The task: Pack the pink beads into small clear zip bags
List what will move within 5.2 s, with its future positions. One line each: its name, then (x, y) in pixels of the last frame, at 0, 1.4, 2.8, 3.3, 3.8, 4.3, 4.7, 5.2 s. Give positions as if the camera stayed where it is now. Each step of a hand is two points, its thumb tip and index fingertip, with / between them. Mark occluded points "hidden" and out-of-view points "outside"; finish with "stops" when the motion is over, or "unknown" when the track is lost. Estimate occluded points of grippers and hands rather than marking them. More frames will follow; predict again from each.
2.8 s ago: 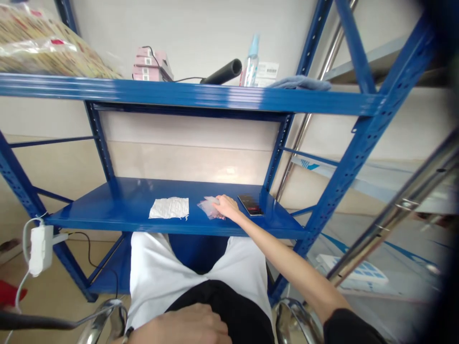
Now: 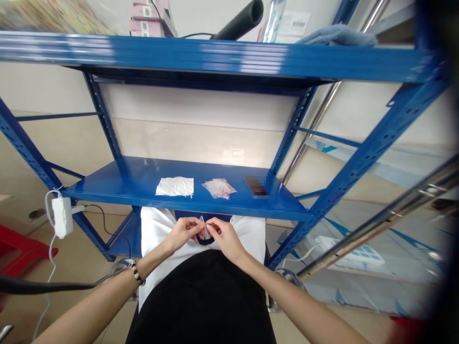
small clear zip bag: (203, 229) (205, 234) (204, 230) (206, 232) (208, 219) (209, 217) (187, 190) (184, 159)
left hand: (205, 224)/(206, 229) (209, 232)/(208, 237) (206, 224)/(206, 229) (204, 231)/(202, 234) (199, 219)/(197, 220) (198, 216)/(201, 223) (180, 195)/(183, 198) (179, 164)/(182, 167)
right hand: (208, 224)/(205, 228) (208, 232)/(206, 240) (206, 227)/(205, 231) (211, 230)/(210, 228) (216, 218)/(217, 210) (219, 213)/(221, 199) (225, 208)/(231, 194) (221, 215)/(222, 202)

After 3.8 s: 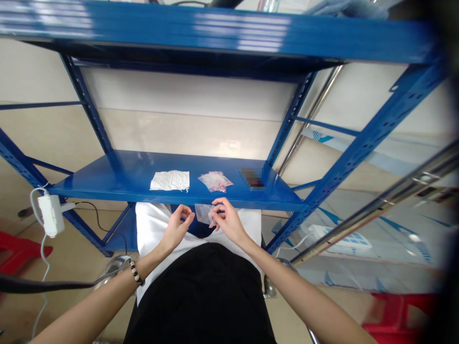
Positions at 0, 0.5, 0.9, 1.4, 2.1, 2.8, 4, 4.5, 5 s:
small clear zip bag: (204, 214) (205, 211) (182, 185) (178, 152) (190, 162) (197, 163) (200, 159) (170, 167) (167, 163)
white paper tissue: (170, 181) (170, 181) (170, 181) (170, 181) (170, 181) (170, 181) (170, 181) (170, 181) (183, 182)
left hand: (195, 214)/(193, 215) (194, 210)/(198, 217) (175, 189)/(178, 193) (174, 157)/(176, 160) (189, 160)/(186, 164) (197, 157)/(195, 160) (195, 155)/(194, 159) (170, 163)/(169, 168) (185, 177)/(189, 175)
right hand: (213, 212)/(214, 204) (216, 208)/(217, 193) (221, 202)/(228, 187) (218, 209)/(219, 196) (214, 212)/(213, 204) (213, 213)/(212, 206) (221, 164)/(221, 162) (207, 167)/(212, 167) (210, 171)/(211, 169)

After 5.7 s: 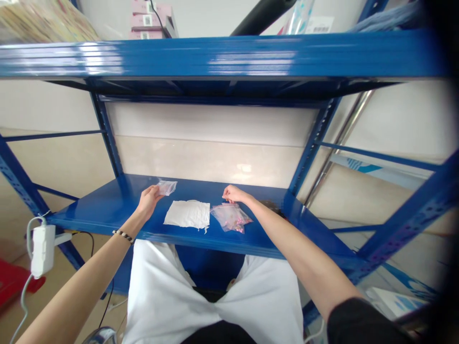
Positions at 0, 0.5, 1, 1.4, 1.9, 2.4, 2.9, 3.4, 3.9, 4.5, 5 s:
small clear zip bag: (167, 187) (156, 204) (150, 202) stops
loose pink beads: (227, 200) hidden hidden hidden hidden hidden hidden (197, 213) stops
left hand: (160, 187)/(161, 190) (150, 202)/(148, 203) (177, 219)/(181, 208) (172, 214)/(178, 211) (174, 212)/(176, 213) (174, 212)/(177, 211) (171, 214)/(176, 213) (169, 214)/(172, 211) (190, 209)/(192, 209) (205, 235)/(213, 227) (206, 240)/(214, 226)
right hand: (221, 198)/(225, 200) (196, 202)/(196, 202) (197, 211)/(197, 212) (196, 211)/(195, 211) (197, 212)/(195, 211) (197, 211)/(195, 211) (197, 211)/(195, 211) (197, 211)/(196, 211) (222, 194)/(219, 193) (213, 199)/(211, 199) (212, 212)/(209, 205)

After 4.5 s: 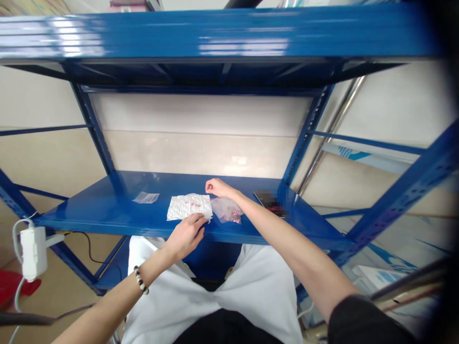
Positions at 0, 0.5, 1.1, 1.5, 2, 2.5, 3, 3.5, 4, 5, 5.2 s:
small clear zip bag with pink beads: hidden hidden hidden hidden hidden hidden (237, 211) (238, 219) (215, 277) (209, 278) (211, 280)
left hand: (202, 228)/(211, 220) (204, 233)/(211, 219) (204, 238)/(211, 220) (200, 237)/(210, 219) (201, 240)/(209, 218) (192, 244)/(206, 221) (200, 279)/(218, 252) (212, 263)/(214, 239) (211, 264)/(212, 267) (216, 281)/(208, 282) (219, 284)/(209, 284)
right hand: (209, 193)/(207, 193) (209, 205)/(205, 199) (223, 194)/(223, 196) (219, 195)/(218, 196) (199, 201)/(199, 202) (217, 202)/(209, 199) (243, 212)/(243, 208) (242, 221)/(232, 217) (216, 274)/(209, 274) (211, 273)/(213, 276) (211, 274)/(212, 276)

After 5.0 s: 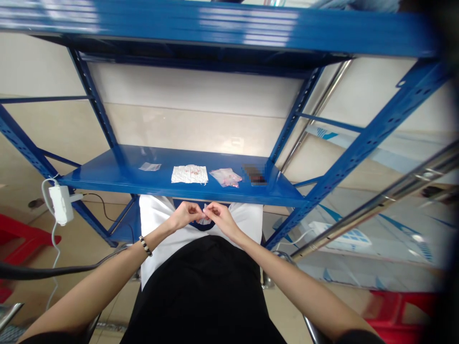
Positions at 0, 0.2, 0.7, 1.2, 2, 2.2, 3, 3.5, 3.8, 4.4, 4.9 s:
small clear zip bag with pink beads: (203, 214) (204, 215) (207, 213) (208, 212) (204, 213) (207, 218) (210, 210) (194, 187) (178, 164) (176, 168) (180, 167)
left hand: (207, 215)/(202, 218) (209, 216)/(203, 219) (209, 210)/(207, 217) (209, 210)/(208, 218) (200, 209)/(200, 214) (202, 216)/(201, 219) (204, 208)/(208, 213) (185, 188)/(186, 190) (171, 167)/(171, 170) (174, 166)/(171, 168) (179, 163)/(178, 167)
right hand: (205, 210)/(206, 213) (204, 210)/(205, 213) (206, 208)/(210, 213) (207, 209)/(212, 215) (209, 215)/(213, 217) (212, 219)/(214, 217) (215, 205)/(218, 198) (215, 179)/(215, 171) (202, 159)/(201, 155) (200, 160)/(197, 157) (197, 163)/(193, 160)

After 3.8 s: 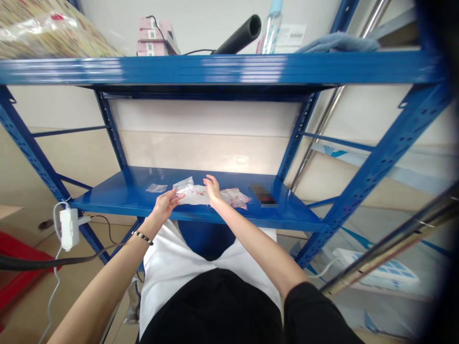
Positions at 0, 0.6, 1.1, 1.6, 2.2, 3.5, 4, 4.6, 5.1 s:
small clear zip bag with pink beads: (184, 186) (181, 189) (185, 188) (193, 185) (195, 181) stops
left hand: (176, 190)/(177, 192) (179, 187)/(177, 189) (184, 184)/(183, 188) (191, 179)/(191, 185) (194, 179)/(195, 180) (199, 177)/(196, 180) (192, 174)/(192, 176) stops
right hand: (207, 180)/(206, 176) (205, 181)/(202, 178) (202, 183)/(198, 181) (203, 184)/(198, 182) (204, 186)/(199, 182) (200, 183)/(198, 180) (201, 182)/(200, 183) (201, 180)/(197, 180) (200, 179)/(197, 177)

